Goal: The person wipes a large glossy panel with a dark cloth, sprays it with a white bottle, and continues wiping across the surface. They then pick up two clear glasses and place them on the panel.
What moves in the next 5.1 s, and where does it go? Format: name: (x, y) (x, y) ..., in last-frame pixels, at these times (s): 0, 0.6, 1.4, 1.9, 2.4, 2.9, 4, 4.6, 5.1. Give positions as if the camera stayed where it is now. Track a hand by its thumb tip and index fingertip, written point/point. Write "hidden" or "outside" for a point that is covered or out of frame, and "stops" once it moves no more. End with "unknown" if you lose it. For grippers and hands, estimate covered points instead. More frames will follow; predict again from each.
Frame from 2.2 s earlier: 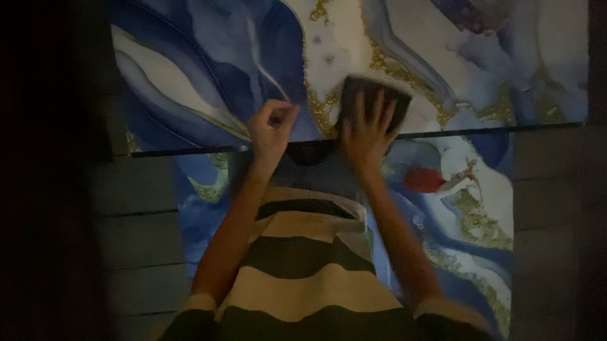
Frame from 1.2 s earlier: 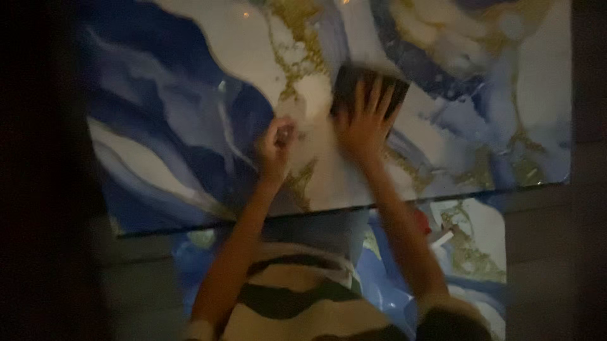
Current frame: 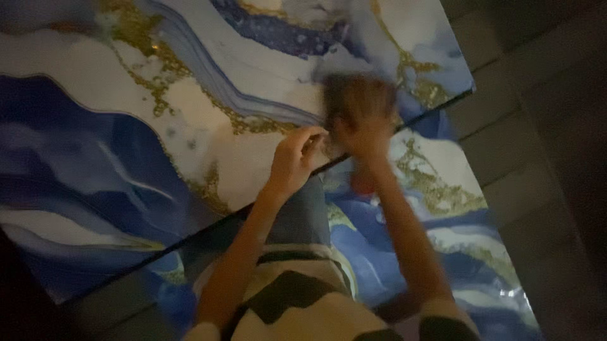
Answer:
dark cloth: (358, 100) (424, 83) (401, 31) outside outside (330, 69) (371, 224) (414, 269) outside
red spray bottle with white nozzle: (363, 186) (363, 186) (363, 186) (363, 186) (363, 186) (363, 186) (384, 202) (412, 263) outside
left hand: (318, 138)/(321, 132) (373, 124)/(374, 121) (319, 83)/(322, 86) (297, 62)/(303, 62) (257, 43)/(265, 45) (239, 110)/(245, 106) (385, 231)/(369, 207) (427, 281)/(408, 264) outside
right hand: (338, 125)/(346, 100) (387, 102)/(408, 73) (369, 48)/(390, 13) (363, 17)/outside outside (312, 103)/(304, 72) (388, 208)/(429, 199) (431, 292)/(457, 286) outside

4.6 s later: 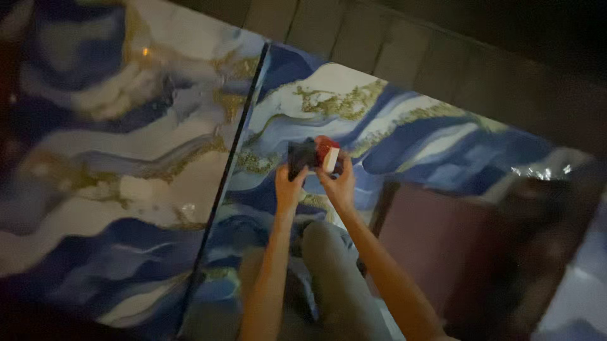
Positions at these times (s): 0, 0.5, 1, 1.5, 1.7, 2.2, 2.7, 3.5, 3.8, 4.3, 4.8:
dark cloth: (302, 157) (389, 178) (538, 101) outside outside outside outside outside outside outside outside
red spray bottle with white nozzle: (327, 154) (408, 176) (484, 160) outside outside outside outside outside outside outside outside
left hand: (309, 157)/(301, 157) (404, 182)/(386, 173) (564, 119)/(541, 101) outside outside outside outside outside outside outside outside
right hand: (315, 161)/(331, 145) (424, 198)/(464, 166) (581, 136)/outside outside outside outside outside outside outside outside outside

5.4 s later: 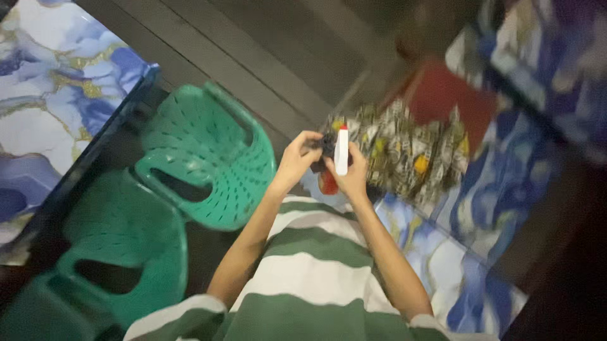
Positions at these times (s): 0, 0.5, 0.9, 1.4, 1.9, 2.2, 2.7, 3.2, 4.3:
dark cloth: (322, 147) (289, 54) (233, 10) outside outside outside outside outside (66, 66)
red spray bottle with white nozzle: (337, 161) (316, 61) (257, 4) outside outside outside outside outside (12, 28)
left hand: (321, 152)/(320, 139) (295, 57)/(284, 48) (240, 10)/(234, 1) outside outside outside outside outside (69, 41)/(64, 54)
right hand: (325, 162)/(335, 150) (304, 57)/(307, 42) outside outside outside outside outside outside (13, 24)/(3, 27)

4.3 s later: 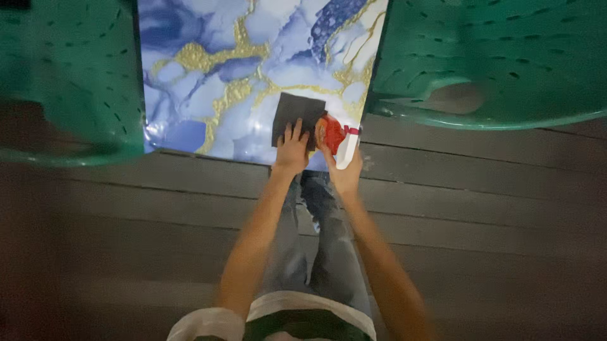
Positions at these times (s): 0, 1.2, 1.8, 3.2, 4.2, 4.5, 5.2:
dark cloth: (298, 118) (281, 112) (281, 112) hidden hidden hidden hidden
red spray bottle with white nozzle: (338, 140) (322, 124) (322, 124) hidden hidden hidden hidden
left hand: (305, 154)/(306, 133) (227, 248)/(217, 243) outside outside outside outside outside
right hand: (326, 150)/(340, 137) (224, 228)/(223, 219) outside outside outside outside outside

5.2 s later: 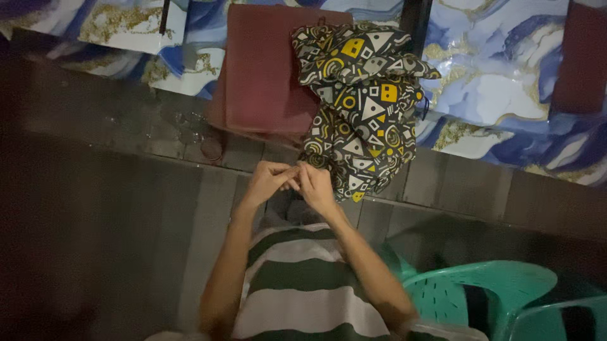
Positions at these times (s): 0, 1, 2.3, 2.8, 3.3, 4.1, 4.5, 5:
left hand: (298, 167)/(300, 176) (223, 155)/(220, 155) (172, 148)/(186, 151) (175, 160)/(179, 164) (189, 164)/(193, 163) (201, 167)/(194, 149) (202, 162)/(199, 155) (199, 157)/(197, 155)
right hand: (300, 165)/(297, 167) (228, 144)/(229, 150) (197, 147)/(195, 162) (179, 155)/(182, 155) (207, 164)/(202, 156) (214, 168)/(211, 154) (229, 177)/(231, 176) (222, 174)/(225, 171)

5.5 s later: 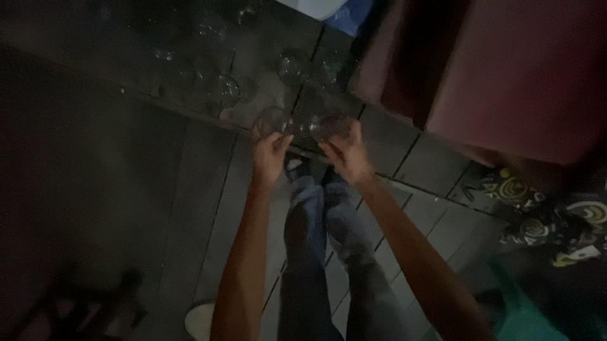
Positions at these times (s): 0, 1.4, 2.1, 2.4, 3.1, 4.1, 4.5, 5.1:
clear drinking glass: (328, 130) hidden outside outside outside hidden hidden hidden
right hand: (323, 147)/(331, 145) outside outside outside outside outside outside outside

